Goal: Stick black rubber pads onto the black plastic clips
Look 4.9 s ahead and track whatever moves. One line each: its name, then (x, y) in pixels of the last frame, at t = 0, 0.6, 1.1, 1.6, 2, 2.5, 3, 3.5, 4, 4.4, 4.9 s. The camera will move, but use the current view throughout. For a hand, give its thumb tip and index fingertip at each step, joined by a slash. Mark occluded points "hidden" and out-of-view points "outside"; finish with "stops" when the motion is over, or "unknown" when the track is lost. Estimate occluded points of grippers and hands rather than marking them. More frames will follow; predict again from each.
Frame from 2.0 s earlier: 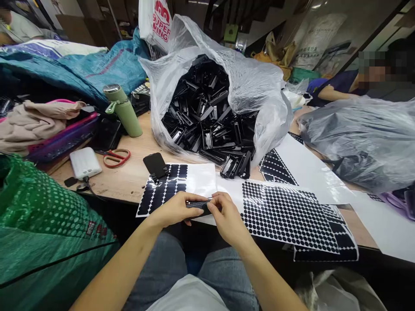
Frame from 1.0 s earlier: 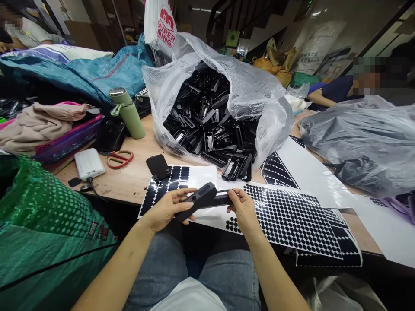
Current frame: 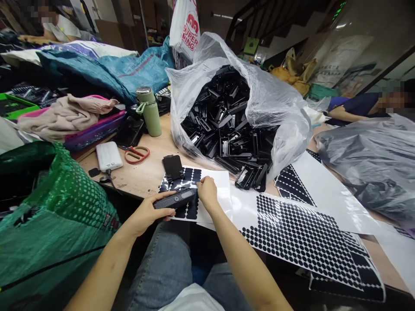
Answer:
black plastic clip: (183, 191) (193, 196) (199, 200) (203, 202) (213, 203) (223, 207) (214, 206) hidden hidden hidden hidden
black plastic clip: (175, 200) (185, 207) (191, 212) (195, 214) (208, 212) (216, 219) (206, 219) hidden hidden hidden hidden
black plastic clip: hidden hidden hidden hidden hidden hidden hidden hidden (246, 171) (199, 152) (185, 165)
left hand: (176, 208)/(175, 192) (184, 217)/(188, 198) (189, 223)/(195, 202) (193, 225)/(198, 204) (207, 225)/(208, 204) (219, 228)/(220, 209) (211, 228)/(215, 208) (68, 196)/(13, 176) (256, 181)/(252, 173) (202, 160)/(195, 145) (179, 168)/(179, 154)
right hand: (199, 183)/(199, 182) (205, 201)/(210, 204) (211, 206)/(215, 211) (216, 207)/(216, 212) (253, 222)/(254, 223) (235, 216)/(236, 223) (220, 214)/(224, 217) (223, 218)/(226, 214) (256, 227)/(257, 227) (227, 200)/(226, 201) (198, 193)/(198, 192)

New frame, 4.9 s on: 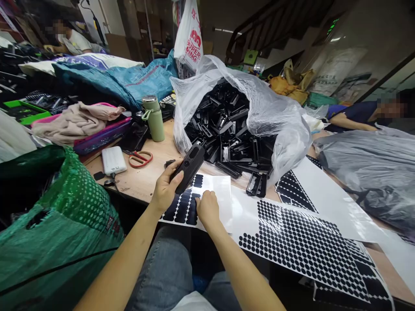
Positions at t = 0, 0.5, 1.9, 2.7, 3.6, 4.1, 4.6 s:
black plastic clip: (188, 168) (171, 192) (186, 216) (190, 217) (194, 214) (198, 212) (194, 214)
left hand: (182, 171)/(182, 159) (167, 199)/(166, 186) (181, 228)/(186, 210) (184, 228)/(189, 210) (191, 224)/(194, 208) (199, 221)/(200, 206) (199, 223)/(200, 207)
right hand: (199, 197)/(199, 196) (196, 194)/(196, 198) (205, 209)/(209, 216) (209, 210)/(211, 216) (225, 203)/(229, 202) (258, 200)/(258, 203) (210, 208)/(209, 215)

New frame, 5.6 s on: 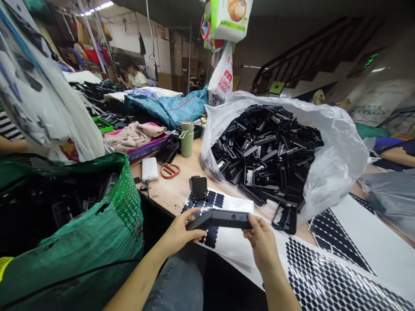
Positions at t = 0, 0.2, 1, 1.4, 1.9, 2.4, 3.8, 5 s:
black plastic clip: (232, 220) (240, 229) stops
black plastic clip: (200, 221) (192, 214) (185, 213) (166, 198) (207, 228) (216, 240) (240, 242) (235, 208)
left hand: (206, 231)/(203, 209) (194, 221)/(192, 208) (186, 223)/(185, 209) (169, 202)/(164, 194) (208, 242)/(212, 221) (218, 254)/(227, 233) (239, 252)/(240, 235) (236, 229)/(239, 219)
right hand: (250, 214)/(250, 221) (250, 215)/(256, 217) (221, 207)/(225, 207) (221, 206)/(221, 208) (222, 224)/(224, 232) (223, 237)/(223, 247) (277, 270)/(277, 275) (253, 233)/(258, 226)

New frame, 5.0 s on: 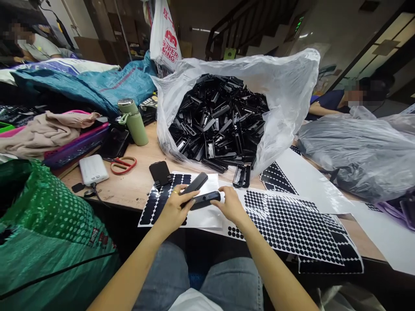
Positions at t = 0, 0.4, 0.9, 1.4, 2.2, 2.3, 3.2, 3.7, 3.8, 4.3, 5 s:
black plastic clip: (193, 186) (199, 185) (112, 192) hidden hidden hidden hidden hidden hidden hidden hidden
black plastic clip: (243, 175) (243, 175) (243, 175) (241, 177) (186, 210) (173, 209) (204, 191) (202, 195) (200, 195) (200, 194) (171, 202)
black plastic clip: hidden hidden hidden hidden (192, 214) (177, 213) (210, 192) hidden hidden hidden hidden
left hand: (196, 204)/(199, 194) (205, 210)/(202, 200) (127, 194)/(116, 190) (116, 189)/(107, 187) (182, 221)/(188, 199) (174, 219)/(175, 197) (205, 194)/(202, 183) (202, 197)/(206, 186) (202, 196)/(206, 185) (202, 194)/(206, 183) (164, 203)/(167, 193)
right hand: (214, 201)/(218, 194) (212, 210)/(213, 199) (222, 200)/(226, 194) (237, 186)/(244, 185) (210, 200)/(206, 213) (214, 195)/(215, 198) (249, 189)/(249, 190) (215, 182)/(215, 185) (210, 183)/(210, 187) (210, 183)/(210, 187) (187, 179)/(191, 176)

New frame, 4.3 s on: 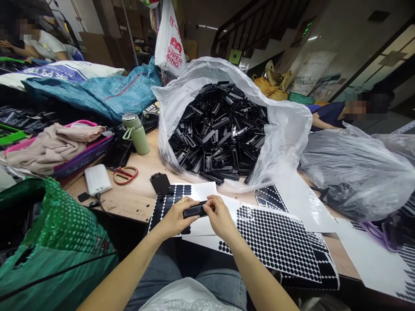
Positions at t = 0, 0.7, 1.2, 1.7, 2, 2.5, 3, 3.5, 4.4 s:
black plastic clip: (196, 210) (169, 215) (158, 209) (161, 208) (165, 209) (168, 210) (171, 209) (165, 191) (191, 198)
left hand: (198, 215)/(202, 203) (164, 220)/(167, 210) (152, 214)/(154, 203) (161, 214)/(160, 201) (166, 213)/(165, 201) (170, 215)/(169, 201) (173, 212)/(172, 199) (163, 200)/(161, 190) (181, 201)/(184, 201)
right hand: (206, 205)/(206, 209) (185, 192)/(189, 189) (187, 195)/(190, 195) (168, 199)/(170, 204) (166, 207)/(168, 213) (169, 208)/(170, 215) (173, 205)/(173, 211) (203, 194)/(204, 197) (239, 208)/(240, 211)

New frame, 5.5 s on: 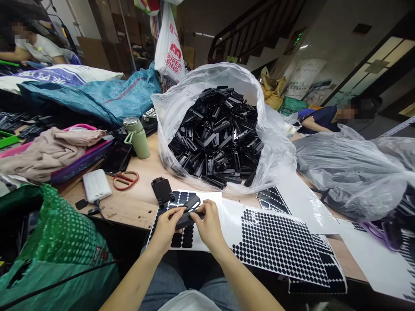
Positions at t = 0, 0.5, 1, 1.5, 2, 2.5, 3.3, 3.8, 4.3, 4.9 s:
black plastic clip: (190, 203) (159, 200) (166, 200) (173, 202) (173, 203) (166, 205) hidden hidden hidden hidden
black plastic clip: (188, 219) (160, 214) (164, 213) (170, 218) (171, 220) (163, 223) hidden hidden hidden hidden
bunch of black plastic clips: hidden hidden hidden hidden hidden hidden hidden (193, 148) (205, 205) (191, 202)
sheet of round black pads: (267, 242) (267, 242) (267, 242) (267, 242) (267, 242) (267, 242) (267, 242) (269, 231) (275, 225) (275, 225)
left hand: (183, 209)/(185, 208) (154, 207)/(155, 205) (157, 206)/(160, 204) (163, 209)/(167, 207) (163, 211)/(166, 208) (157, 214)/(163, 210) (191, 167)/(182, 155) (194, 154)/(184, 141) (207, 216)/(208, 208) (194, 212)/(195, 194)
right hand: (198, 209)/(199, 210) (193, 200)/(194, 198) (188, 199)/(190, 203) (183, 208)/(189, 213) (183, 210)/(188, 213) (182, 211)/(191, 208) (206, 221)/(208, 227) (239, 242)/(232, 231) (228, 198)/(223, 191) (197, 187)/(198, 192)

